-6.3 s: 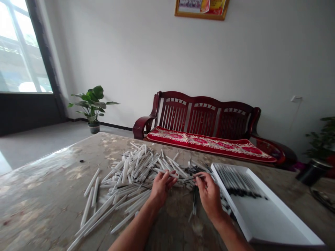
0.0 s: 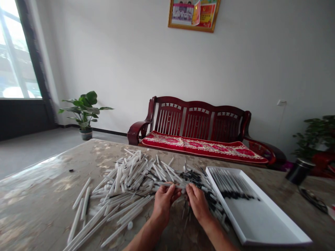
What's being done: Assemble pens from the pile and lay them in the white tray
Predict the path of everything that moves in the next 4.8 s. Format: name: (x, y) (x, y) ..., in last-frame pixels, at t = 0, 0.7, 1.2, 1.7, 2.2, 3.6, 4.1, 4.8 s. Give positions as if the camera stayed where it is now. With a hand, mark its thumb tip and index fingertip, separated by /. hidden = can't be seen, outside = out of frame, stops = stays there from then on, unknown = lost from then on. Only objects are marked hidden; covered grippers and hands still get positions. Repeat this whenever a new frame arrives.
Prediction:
translucent pen barrel: (171, 184) (179, 202) (173, 188) (166, 181) (172, 184) (244, 176) (239, 181) hidden
black pen cap: hidden hidden (204, 185) (194, 179) (186, 185) hidden hidden hidden
left hand: (176, 185)/(173, 186) (182, 191)/(186, 198) (171, 181)/(171, 182) (168, 180)/(163, 180) (173, 182)/(168, 184) (173, 184)/(169, 182) (173, 184)/(168, 183) (175, 194)/(178, 189)
right hand: (186, 184)/(186, 195) (190, 181)/(192, 194) (206, 188)/(200, 187) (191, 178)/(192, 178) (181, 184)/(184, 184) (237, 169)/(239, 174) (236, 176)/(235, 180) (197, 196)/(197, 199)

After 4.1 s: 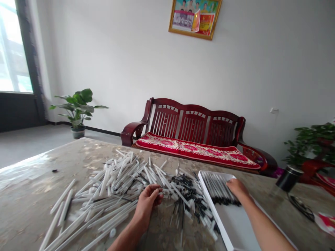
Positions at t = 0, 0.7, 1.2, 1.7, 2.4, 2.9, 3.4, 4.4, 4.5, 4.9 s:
thin pen refill: hidden hidden hidden (181, 198) (182, 185) (178, 191) hidden hidden hidden hidden
small pen tip: hidden hidden hidden hidden hidden hidden (183, 215) (182, 197) (180, 195) (177, 191)
left hand: (162, 189)/(158, 188) (165, 200)/(168, 194) (164, 192)/(166, 193) (157, 184)/(156, 187) (155, 186)/(154, 187) (161, 187)/(160, 189) (159, 186)/(156, 188) (159, 189)/(158, 190) (160, 189)/(159, 190) (162, 190)/(162, 191)
right hand: (227, 182)/(227, 185) (187, 202)/(187, 205) (186, 199)/(181, 200) (185, 196)/(181, 198) (190, 184)/(189, 184) (184, 191)/(183, 191) (188, 221)/(184, 217) (182, 202)/(180, 198) (179, 197)/(179, 194) (176, 192)/(178, 190)

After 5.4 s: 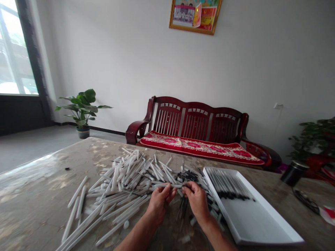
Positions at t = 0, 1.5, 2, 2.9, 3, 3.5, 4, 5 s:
translucent pen barrel: (169, 185) (168, 185) (169, 186) (175, 189) (174, 193) (170, 187) (164, 183) (164, 184)
small pen tip: (184, 185) (185, 188) (186, 190) (190, 188) (189, 190) hidden hidden hidden
left hand: (172, 184)/(170, 186) (175, 184)/(172, 187) (176, 185)/(173, 188) (178, 184)/(179, 189) (177, 185)/(184, 199) (171, 183)/(170, 182) (165, 182)/(164, 182) (167, 181)/(164, 183)
right hand: (183, 187)/(182, 187) (185, 186)/(184, 193) (186, 185)/(186, 197) (190, 182)/(192, 196) (188, 183)/(191, 197) (181, 195)/(183, 192) (195, 196)/(191, 185) (189, 191)/(185, 191)

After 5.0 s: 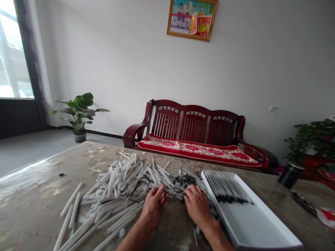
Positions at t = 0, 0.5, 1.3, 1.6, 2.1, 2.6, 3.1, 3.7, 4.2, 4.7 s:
translucent pen barrel: (162, 188) (162, 189) (163, 189) (164, 189) (164, 189) (165, 188) (168, 190) (170, 191) (170, 192) (207, 186)
black pen cap: hidden hidden (189, 188) (184, 191) (183, 192) (187, 190) (184, 193) (181, 196) (180, 195) hidden
left hand: (164, 186)/(162, 187) (166, 187)/(163, 188) (165, 188)/(164, 188) (166, 187)/(164, 188) (167, 187)/(164, 188) (167, 187)/(164, 188) (168, 189)/(166, 190) (174, 191)/(170, 191) (172, 192)/(169, 191) (178, 198)/(173, 194)
right hand: (187, 196)/(183, 196) (188, 196)/(182, 189) (187, 189)/(185, 189) (184, 195)/(180, 189) (183, 194)/(179, 190) (184, 190)/(186, 189) (180, 193)/(182, 190) (183, 193)/(181, 196) (178, 197)/(175, 195) (213, 189)/(208, 187)

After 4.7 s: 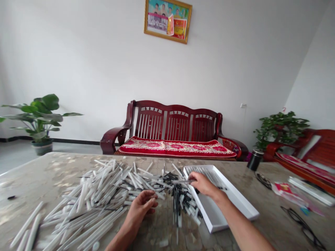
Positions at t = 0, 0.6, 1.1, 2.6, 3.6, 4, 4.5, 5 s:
translucent pen barrel: (187, 181) (215, 179) (212, 178) hidden hidden hidden hidden hidden
thin pen refill: hidden hidden hidden hidden (167, 201) (172, 190) (173, 189) (173, 186)
left hand: (158, 198)/(154, 195) (156, 198)/(154, 199) (153, 199)/(153, 200) (146, 193)/(149, 195) (147, 201)/(152, 196) stops
right hand: (192, 183)/(188, 182) (216, 171)/(212, 172) (211, 174)/(205, 171) (181, 199)/(174, 200) (171, 198)/(167, 204) (177, 180)/(177, 173) (180, 179)/(183, 170) (179, 179)/(180, 174)

